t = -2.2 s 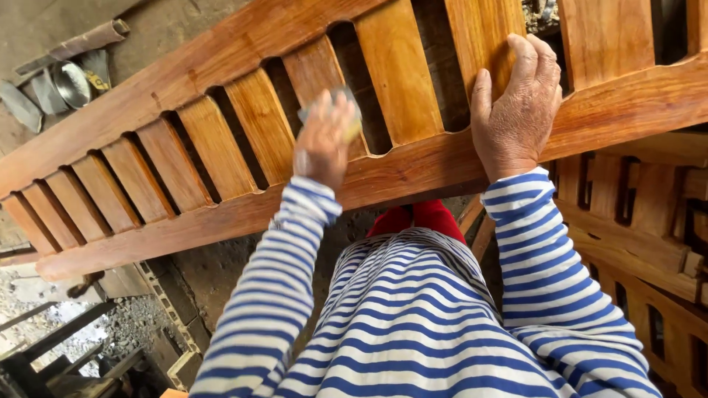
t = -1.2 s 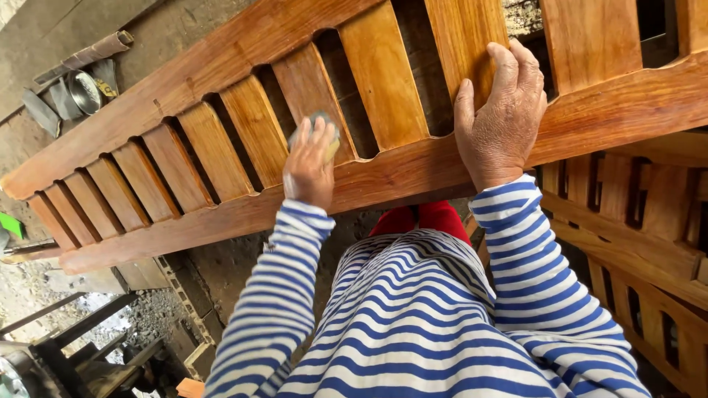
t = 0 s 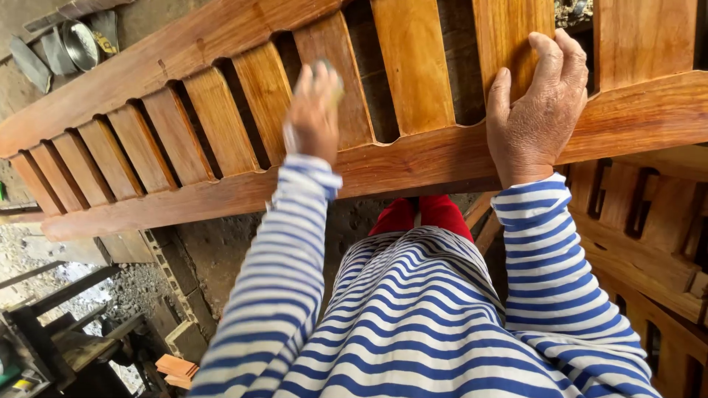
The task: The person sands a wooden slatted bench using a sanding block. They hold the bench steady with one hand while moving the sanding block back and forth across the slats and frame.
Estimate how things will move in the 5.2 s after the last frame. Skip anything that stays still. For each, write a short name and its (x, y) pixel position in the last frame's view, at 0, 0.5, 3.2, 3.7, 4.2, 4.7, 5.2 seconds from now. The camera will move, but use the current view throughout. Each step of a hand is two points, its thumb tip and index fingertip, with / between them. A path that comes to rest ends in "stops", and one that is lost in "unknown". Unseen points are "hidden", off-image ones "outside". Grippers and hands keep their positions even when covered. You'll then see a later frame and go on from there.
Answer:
sanding block wrapped in grey sandpaper: (322, 81) (342, 124) (343, 141) (356, 137) (330, 88) (342, 133) (342, 135)
left hand: (333, 98)/(332, 76) (352, 134)/(351, 118) (359, 135)/(337, 141) (348, 138)/(351, 137) (339, 86)/(322, 93) (361, 137)/(343, 132) (367, 137)/(337, 143)
right hand: (506, 73)/(533, 40) (507, 72)/(536, 39) (522, 65)/(534, 68) unknown

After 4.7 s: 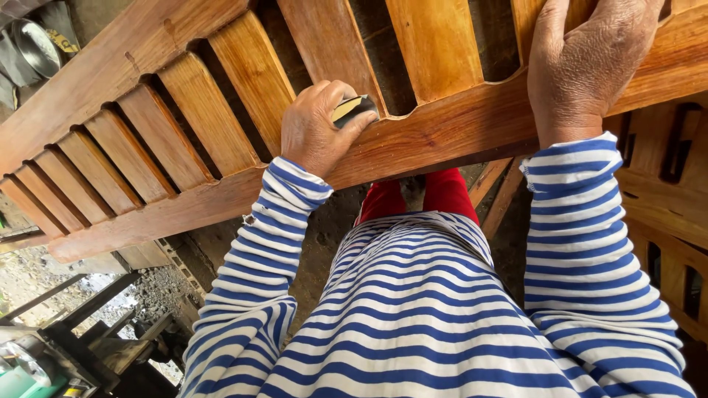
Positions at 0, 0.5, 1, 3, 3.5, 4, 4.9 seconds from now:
sanding block wrapped in grey sandpaper: (352, 109) (353, 111) (353, 97) (313, 82) (281, 39) (280, 13) (363, 105)
left hand: (375, 111)/(353, 108) (382, 109)/(348, 122) (381, 95)/(349, 108) (336, 74)/(299, 89) (315, 24)/(295, 15) outside (379, 93)/(347, 116)
right hand: outside outside outside outside/(603, 50) outside/(591, 60) outside outside

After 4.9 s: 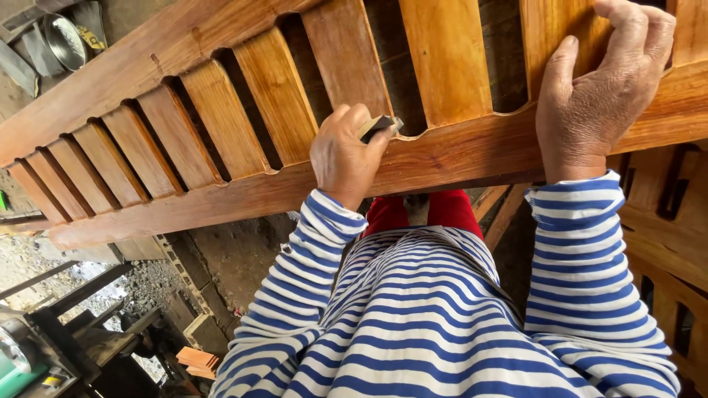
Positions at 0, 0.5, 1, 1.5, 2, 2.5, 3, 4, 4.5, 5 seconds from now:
sanding block wrapped in grey sandpaper: (377, 128) (372, 67) (359, 40) (345, 13) (345, 133) (308, 53) (343, 151) (328, 47) (336, 36) (332, 80)
left hand: (393, 118)/(361, 137) (387, 71)/(359, 83) outside/(344, 3) (362, 12)/(340, 14) (362, 128)/(330, 144) (303, 40)/(308, 62) (314, 160)/(328, 164) (233, 144)/(207, 136) stops
right hand: (577, 43)/(596, 11) (582, 45)/(605, 17) (592, 62)/(608, 19) (589, 72)/(606, 44) (591, 65)/(601, 32) (562, 80)/(562, 60) (354, 143)/(352, 133) (323, 45)/(332, 47) (330, 36)/(344, 35) (326, 73)/(336, 70)

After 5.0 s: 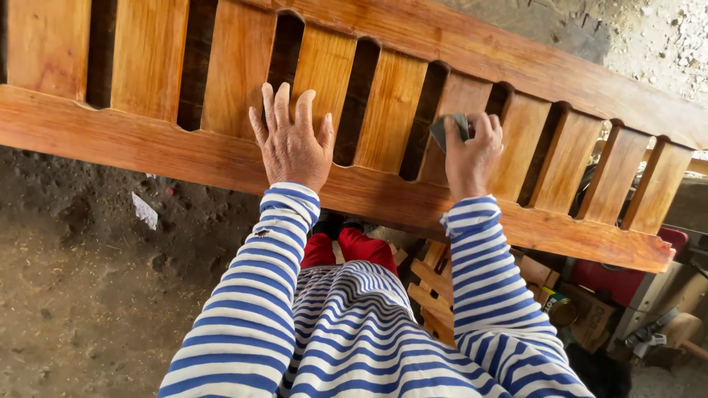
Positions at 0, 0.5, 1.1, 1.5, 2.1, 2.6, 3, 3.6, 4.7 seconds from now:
sanding block wrapped in grey sandpaper: (451, 130) (477, 118) (495, 130) (459, 150) (467, 99) (463, 104) (466, 95) (466, 99) (455, 122)
right hand: (446, 123)/(465, 128) (449, 149)/(458, 134) (476, 137)/(494, 146) (456, 165)/(460, 151) (458, 105)/(460, 95) (460, 107)/(457, 95) (466, 100)/(463, 85) (466, 105)/(466, 89) (448, 124)/(444, 106)

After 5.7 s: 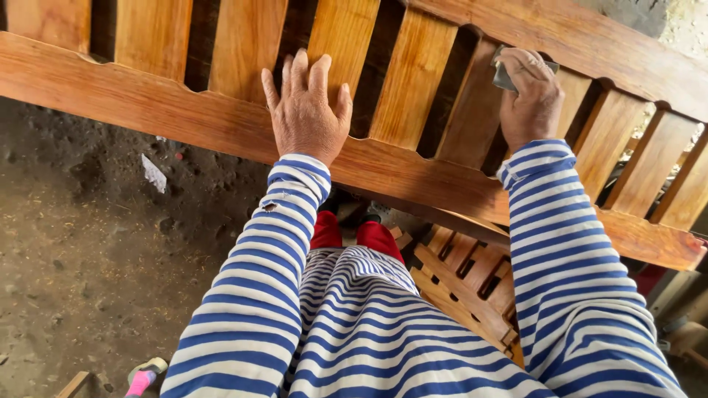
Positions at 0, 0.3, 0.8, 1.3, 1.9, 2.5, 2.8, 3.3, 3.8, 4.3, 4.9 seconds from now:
sanding block wrapped in grey sandpaper: (513, 73) (489, 110) (503, 72) (492, 146) (489, 171) (489, 137) (493, 113) (470, 156) (505, 67) (495, 145) (490, 162)
left hand: (342, 85)/(325, 59) (347, 101)/(327, 73) (365, 116)/(342, 87) (362, 116)/(342, 88) (362, 118)/(342, 88) (362, 117)/(343, 86) (361, 118)/(343, 86) (362, 119)/(344, 86) (363, 121)/(346, 89) (362, 122)/(344, 91) (365, 125)/(351, 93)
right hand: (506, 72)/(495, 58) (495, 117)/(484, 96) (503, 81)/(498, 60) (495, 143)/(479, 127) (487, 177)/(475, 156) (485, 141)/(478, 124) (486, 118)/(480, 99) (464, 161)/(449, 142) (495, 76)/(491, 60) (495, 150)/(483, 134) (486, 166)/(473, 149)

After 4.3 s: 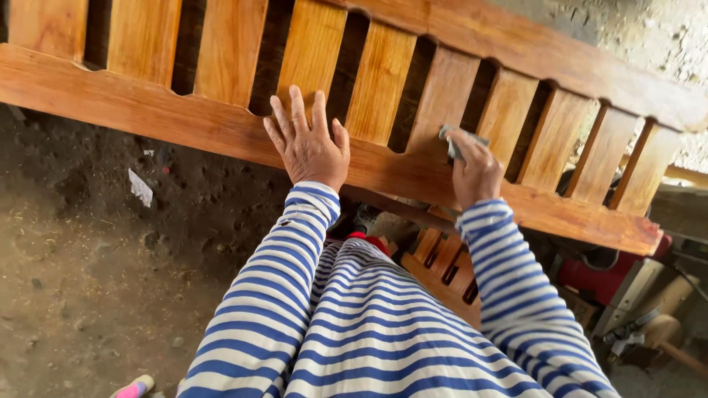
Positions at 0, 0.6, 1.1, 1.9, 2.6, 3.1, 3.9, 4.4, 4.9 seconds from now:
sanding block wrapped in grey sandpaper: (460, 144) (456, 160) (466, 87) (481, 58) (514, 68) (473, 90) (444, 120) (459, 37) (470, 33)
left hand: (335, 123)/(318, 95) (338, 125)/(324, 96) (342, 125)/(331, 96) (344, 124)/(335, 96) (343, 123)/(335, 97) (358, 130)/(347, 96) (443, 139)/(459, 83) (460, 46)/(472, 29) (475, 51)/(471, 32)
right hand: (460, 149)/(448, 134) (453, 163)/(440, 148) (464, 95)/(449, 79) (481, 67)/(478, 49) (515, 65)/(511, 59) (463, 78)/(470, 75) (496, 174)/(499, 156) (524, 152)/(529, 144) (526, 151)/(533, 144)

